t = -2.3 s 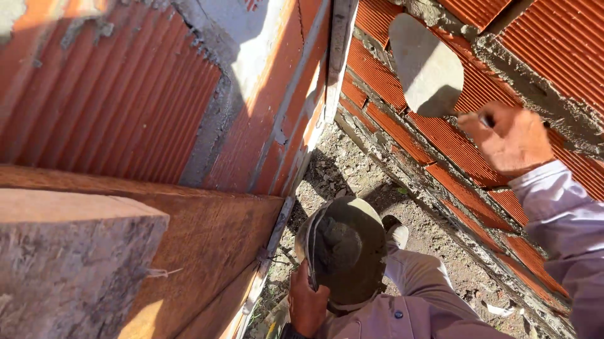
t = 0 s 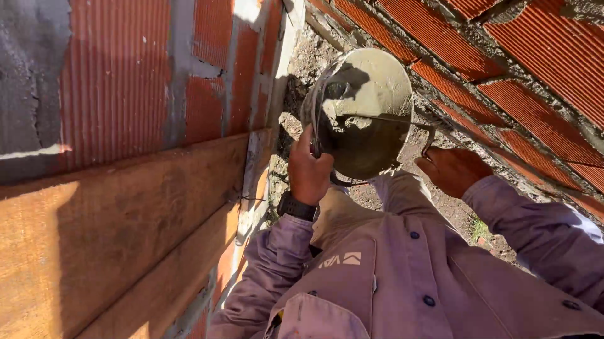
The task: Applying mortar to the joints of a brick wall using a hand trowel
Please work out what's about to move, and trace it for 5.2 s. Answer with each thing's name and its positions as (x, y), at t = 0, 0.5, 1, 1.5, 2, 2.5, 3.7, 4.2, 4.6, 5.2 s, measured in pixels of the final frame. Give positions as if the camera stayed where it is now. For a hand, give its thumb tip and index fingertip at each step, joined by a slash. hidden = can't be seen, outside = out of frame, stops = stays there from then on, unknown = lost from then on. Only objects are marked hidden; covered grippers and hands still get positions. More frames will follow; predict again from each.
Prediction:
mortar bucket: (359, 115) (361, 137) (372, 142) (357, 142) (332, 149) (339, 158) (336, 167) (329, 170) (331, 166) (326, 168)
wooden-handled trowel: (368, 132) (371, 168) (376, 131) (373, 131) outside outside (289, 100) outside outside outside
left hand: (323, 161)/(309, 130) (324, 172)/(315, 139) (334, 176)/(328, 142) (313, 170)/(304, 140) (303, 178)/(290, 152) (309, 180)/(297, 155) (304, 186)/(296, 160) (303, 194)/(293, 171) (304, 196)/(293, 172) (304, 197)/(291, 178)
right hand: (420, 160)/(434, 169) (406, 168)/(412, 176) (409, 138)/(423, 139) (414, 152)/(424, 149) outside/(493, 28) (515, 31)/(509, 35) (471, 81)/(467, 61) outside outside outside

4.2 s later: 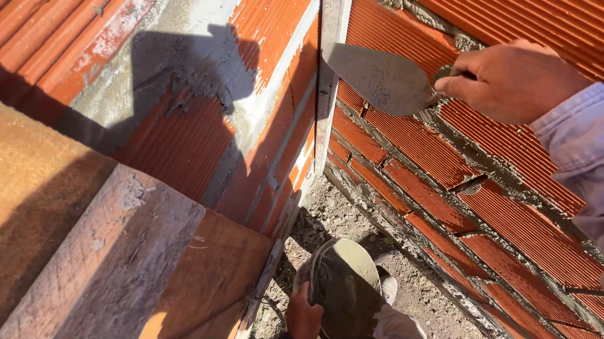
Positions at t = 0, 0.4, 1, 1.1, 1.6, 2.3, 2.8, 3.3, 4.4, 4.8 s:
mortar bucket: (342, 287) (343, 285) (337, 287) (339, 288) (353, 275) (370, 249) (373, 267) (360, 273) (341, 291) (338, 289)
wooden-handled trowel: (382, 80) (410, 58) (398, 33) (407, 38) (441, 94) (369, 277) (382, 247) (378, 248) (399, 130) (423, 45)
left hand: (315, 308)/(307, 283) (314, 311)/(306, 286) (313, 313)/(301, 293) (314, 313)/(303, 290) (325, 290)/(317, 266) (336, 279)/(331, 247) (343, 290)/(341, 259) (322, 282)/(316, 257) (310, 310)/(305, 283) (307, 312)/(301, 286)
right hand: (438, 84)/(453, 98) (412, 121)/(411, 141) (383, 81)/(377, 105) (389, 86)/(385, 110) (425, 144)/(420, 167) (390, 287)/(398, 296) (409, 260)/(417, 261) (417, 263)/(422, 255) (411, 180)/(413, 201) (387, 83)/(381, 103)

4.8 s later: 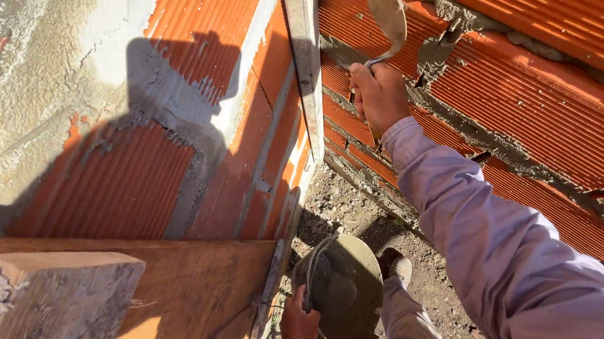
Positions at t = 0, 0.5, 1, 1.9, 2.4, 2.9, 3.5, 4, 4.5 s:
mortar bucket: (342, 284) (348, 284) (351, 285) (347, 284) (346, 281) (351, 284) (396, 270) (431, 301) (435, 296)
wooden-handled trowel: (389, 21) (431, 39) (467, 59) (453, 56) (363, 44) (437, 34) (413, 276) (418, 327) (437, 285)
left hand: (312, 312)/(304, 285) (318, 306)/(312, 280) (322, 302)/(315, 277) (318, 306)/(309, 281) (319, 306)/(310, 281) (323, 302)/(316, 279) (361, 284)/(356, 257) (390, 310)/(395, 279) (394, 313)/(400, 279)
right hand: (355, 69)/(352, 92) (398, 95)/(394, 120) (437, 130)/(431, 151) (429, 126)/(424, 149) (398, 96)/(413, 117) (465, 95)/(464, 123) (448, 301)/(447, 315) outside (459, 309)/(464, 312)

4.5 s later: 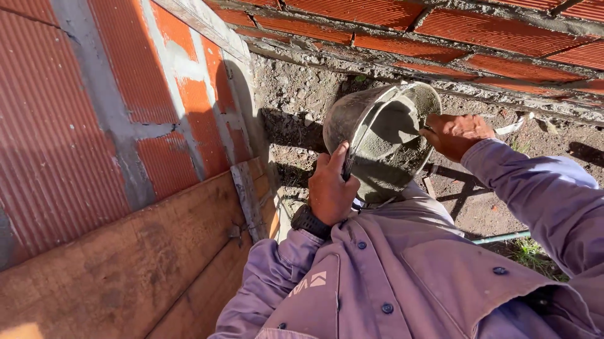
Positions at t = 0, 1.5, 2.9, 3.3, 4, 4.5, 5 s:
mortar bucket: (383, 141) (349, 160) (368, 162) (369, 162) (374, 160) (380, 161) (383, 163)
wooden-handled trowel: (396, 124) outside outside outside (418, 17) (455, 96) (446, 28)
left hand: (349, 179)/(345, 143) (321, 189)/(312, 164) (339, 184)/(326, 158) (336, 186)/(324, 159) (341, 182)/(329, 156) (344, 184)/(333, 158) (350, 186)/(339, 160)
right hand: (422, 137)/(430, 136) outside outside outside unknown

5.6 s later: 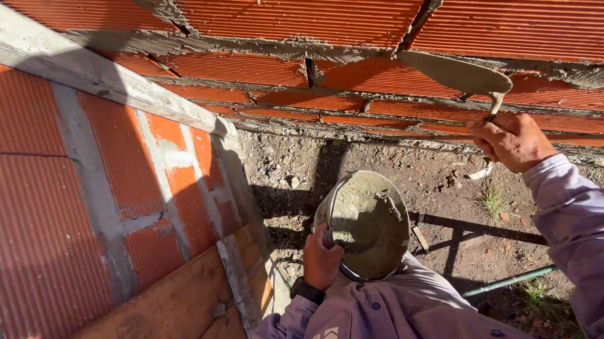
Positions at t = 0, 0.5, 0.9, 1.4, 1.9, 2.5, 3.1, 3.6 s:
mortar bucket: (364, 225) (370, 210) (363, 214) (372, 216) (370, 216) (338, 232) (339, 218) (342, 214)
wooden-handled trowel: (458, 74) (558, 139) (410, 216) (395, 212) (384, 194) (348, 238) outside (330, 38)
left hand: (336, 247)/(325, 222) (339, 230)/(333, 202) (340, 246)/(335, 213) (349, 256)/(346, 221) (338, 250)/(333, 217) (310, 251)/(300, 222) (315, 248)/(301, 224) (318, 240)/(304, 215)
right hand: (473, 125)/(478, 145) (506, 193)/(507, 219) (449, 230)/(463, 241) (420, 221)/(431, 223) (411, 207)/(419, 201) (428, 239)/(434, 221) (441, 72)/(443, 107) (378, 146)/(390, 182)

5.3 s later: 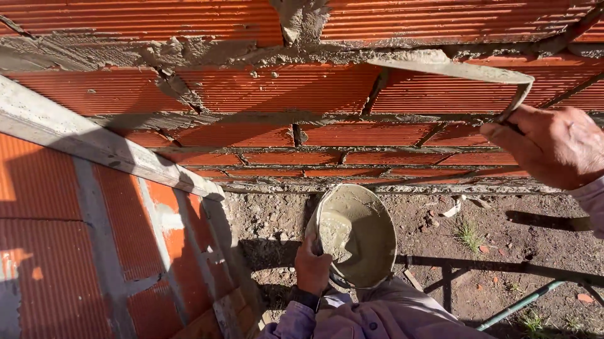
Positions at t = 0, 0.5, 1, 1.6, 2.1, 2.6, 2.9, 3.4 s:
mortar bucket: (352, 235) (348, 244) (346, 243) (365, 248) (380, 259) (383, 275) (374, 273) (392, 280)
wooden-handled trowel: (453, 69) (414, 75) (375, 80) (400, 246) (386, 284) (392, 261) (406, 268) (519, 133)
left hand: (326, 257)/(314, 234) (325, 266)/(315, 245) (329, 266)/(320, 243) (340, 267)/(336, 241) (353, 294)/(353, 261) (345, 298)/(345, 265) (336, 292)/(334, 268) (354, 293)/(348, 266)

